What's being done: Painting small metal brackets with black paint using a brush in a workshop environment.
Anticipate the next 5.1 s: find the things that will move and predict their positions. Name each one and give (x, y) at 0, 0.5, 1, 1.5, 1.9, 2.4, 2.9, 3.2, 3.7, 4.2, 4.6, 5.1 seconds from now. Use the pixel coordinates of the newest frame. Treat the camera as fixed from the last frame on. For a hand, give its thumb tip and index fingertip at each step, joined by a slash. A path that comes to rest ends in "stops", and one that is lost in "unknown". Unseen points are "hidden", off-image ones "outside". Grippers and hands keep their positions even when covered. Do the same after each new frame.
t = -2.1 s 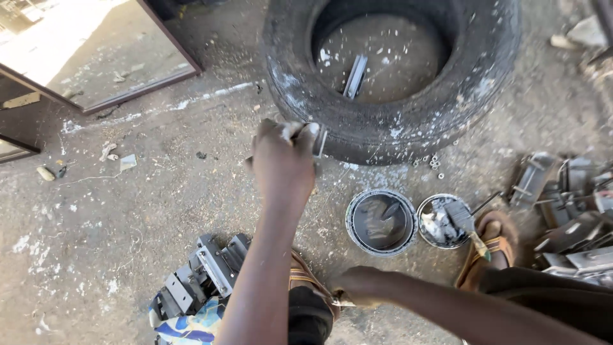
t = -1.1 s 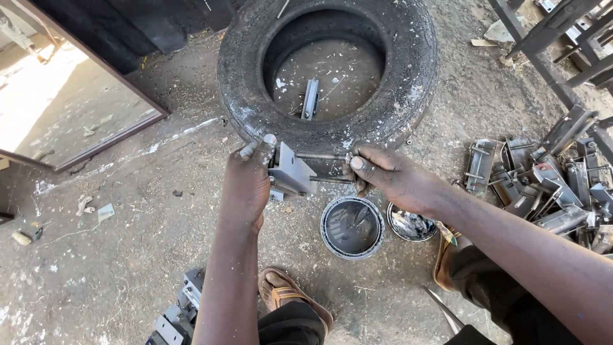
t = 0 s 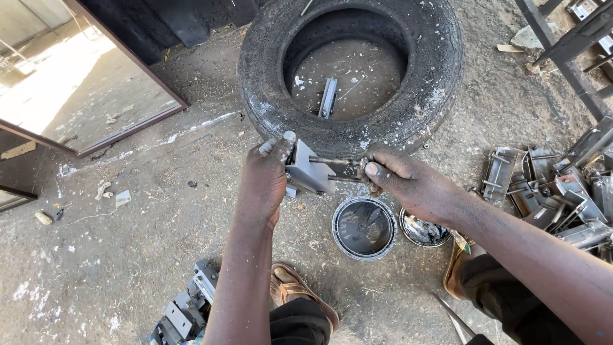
gray painted angle bracket: (309, 169) (320, 170) (323, 163) (326, 154) (344, 152) (348, 184) (334, 163) (335, 166) (332, 166) (319, 179) (330, 173) (333, 151)
square U-bolt: (358, 170) (348, 178) (357, 169) (364, 163) (389, 154) (371, 161) (350, 161) (352, 166) (343, 164) (352, 167) (366, 162) (375, 146)
left hand: (291, 136)/(298, 154) (314, 144)/(320, 161) (306, 131)/(324, 152) (309, 127)/(314, 138) (324, 141)/(336, 136) (336, 181)/(336, 193) (323, 150)/(325, 171) (323, 153)/(330, 173) (320, 154)/(318, 172) (302, 155)/(309, 173) (312, 140)/(316, 168) (327, 149)/(315, 147)
right hand: (373, 165)/(363, 179) (363, 178)/(361, 190) (370, 171)/(362, 179) (372, 157)/(362, 166) (398, 153)/(377, 142) (388, 153)/(368, 154) (342, 218)/(354, 136) (333, 224)/(349, 139) (319, 216)/(344, 132) (361, 171)/(350, 166) (366, 171)/(367, 171) (371, 157)/(372, 158)

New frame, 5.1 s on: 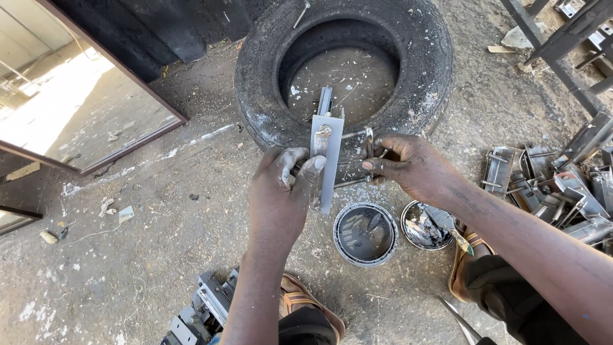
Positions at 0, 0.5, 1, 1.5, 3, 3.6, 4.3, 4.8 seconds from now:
gray painted angle bracket: (326, 161) (323, 154) (326, 150) (342, 145) (332, 151) (346, 154) (334, 150) (337, 157)
square U-bolt: (369, 153) (365, 156) (373, 148) (384, 137) (363, 152) (362, 154) (349, 143) (353, 156)
left hand: (320, 160)/(309, 157) (325, 168)/(304, 154) (304, 151)/(296, 146) (316, 173)/(322, 173) (320, 162)/(311, 167) (336, 169)/(326, 166) (333, 164)/(333, 171) (339, 168)/(334, 173)
right hand: (366, 164)/(367, 165) (363, 165)/(366, 164) (371, 161)/(364, 156) (376, 151)/(376, 156) (363, 162)/(367, 151) (364, 161)/(375, 124) (352, 192)/(363, 146) (352, 185)/(360, 162)

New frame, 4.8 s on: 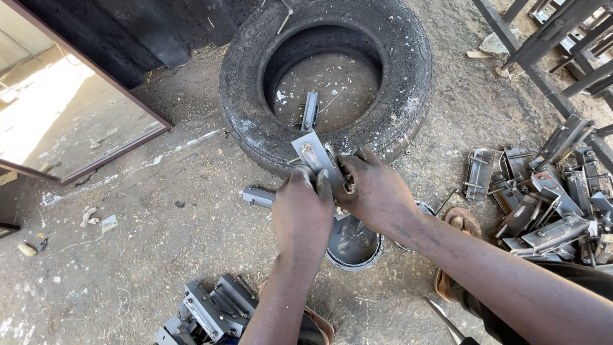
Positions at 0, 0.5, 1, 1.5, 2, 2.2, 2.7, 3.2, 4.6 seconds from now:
gray painted angle bracket: (319, 165) (326, 174) (343, 162) (347, 150) (341, 150) (346, 157) (270, 226) (259, 218) (259, 218)
square U-bolt: (335, 163) (343, 183) (355, 154) (362, 143) (361, 144) (357, 153) (273, 222) hidden (259, 213)
paintbrush with green-tipped wooden handle: (432, 237) (432, 237) (432, 237) (432, 237) (432, 237) (432, 237) hidden hidden (484, 171)
left hand: (321, 176)/(316, 181) (322, 186)/(319, 195) (292, 186)/(292, 181) (311, 175)/(317, 196) (307, 175)/(306, 189) (309, 187)/(296, 198) (350, 274)/(348, 264) (330, 304)/(313, 306) (358, 249)/(341, 238)
right hand: (335, 192)/(342, 168) (323, 205)/(335, 183) (344, 183)/(346, 167) (342, 178)/(336, 154) (337, 179)/(330, 159) (340, 183)/(340, 161) (275, 245)/(278, 233) (291, 209)/(292, 197) (470, 179)/(481, 183)

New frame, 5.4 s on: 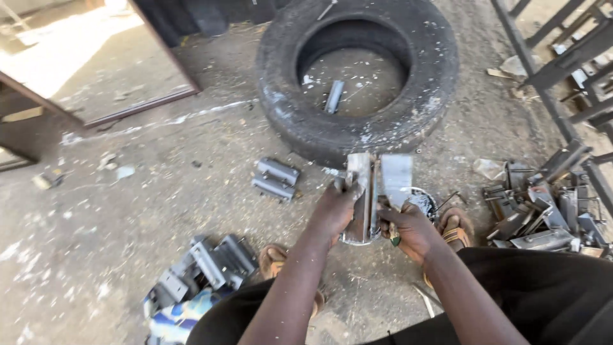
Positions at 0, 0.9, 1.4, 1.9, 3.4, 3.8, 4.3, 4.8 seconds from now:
paintbrush with green-tipped wooden handle: (395, 201) (338, 253) (333, 268) (324, 262) (337, 243) (354, 202) (390, 204) (361, 200)
rusty bare-metal angle bracket: (359, 196) (307, 239) (305, 256) (324, 262) (287, 237) (259, 188) (283, 193) (279, 192)
dark square U-bolt: (374, 192) (332, 284) (305, 248) (284, 220) stops
left hand: (362, 181)/(355, 193) (313, 257)/(296, 257) (308, 259)/(308, 258) (326, 265)/(322, 264) (287, 244)/(285, 250) (246, 187)/(252, 198) (265, 180)/(273, 180) (273, 170)/(274, 167)
right hand: (372, 198)/(382, 207) (326, 249)/(329, 263) (330, 273)/(341, 264) (319, 279)/(335, 275) (332, 257)/(342, 253) (367, 212)/(368, 202) (391, 193)/(392, 193) (366, 211)/(367, 208)

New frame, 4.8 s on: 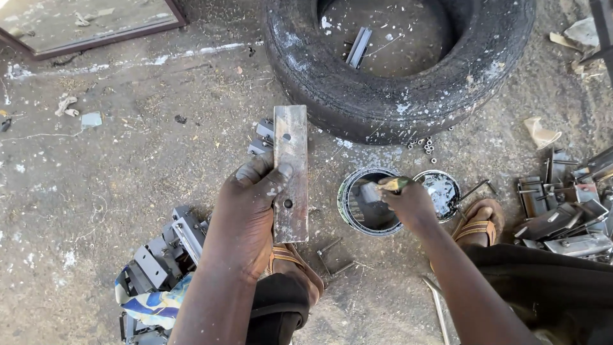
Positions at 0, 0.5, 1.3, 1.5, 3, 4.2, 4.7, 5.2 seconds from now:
paintbrush with green-tipped wooden handle: (385, 187) (379, 187) (388, 191) (377, 188) (429, 200) (475, 183) (492, 178) outside
rusty bare-metal angle bracket: (290, 173) (285, 186) (311, 165) (290, 157) (361, 152) (397, 149) (415, 163) (431, 171)
left hand: (300, 159)/(299, 153) (286, 177)/(295, 181) (295, 179)/(311, 181) (302, 180)/(303, 181) (325, 183)/(340, 190) (364, 177)/(366, 171) (386, 186)/(393, 176) (400, 187)/(401, 182)
right hand: (389, 201)/(389, 196) (379, 190)/(381, 195) (386, 198)/(396, 197) (374, 194)/(383, 189) (439, 201)/(432, 199) (464, 200)/(455, 178) (479, 188)/(471, 173) (602, 110)/(610, 86)

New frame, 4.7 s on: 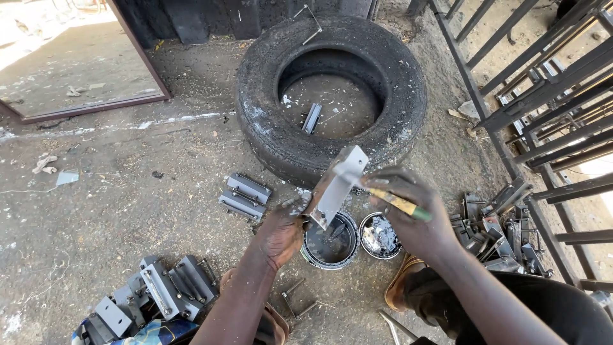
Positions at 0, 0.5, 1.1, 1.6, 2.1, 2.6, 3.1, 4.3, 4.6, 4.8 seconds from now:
paintbrush with green-tipped wooden handle: (378, 193) (439, 151) (355, 243) (367, 239) (421, 176) (408, 169) (395, 199) (364, 218) (393, 180) (387, 187)
rusty bare-metal angle bracket: (335, 187) (344, 191) (312, 170) (320, 174) (336, 186) (350, 197) (354, 191) (336, 176) (340, 178) (341, 174)
left hand: (317, 201)/(324, 197) (325, 201)/(327, 199) (303, 189)/(314, 185) (306, 197)/(290, 186) (327, 217)/(326, 213) (329, 227)/(332, 222) (329, 230)/(332, 225) (323, 219)/(327, 214) stops
right hand: (372, 199)/(367, 190) (432, 153)/(435, 140) (344, 247)/(334, 234) (370, 247)/(352, 238) (414, 180)/(410, 172) (404, 171)/(396, 164) (401, 198)/(381, 189) (360, 221)/(347, 211) (387, 188)/(382, 175) (382, 195)/(377, 186)

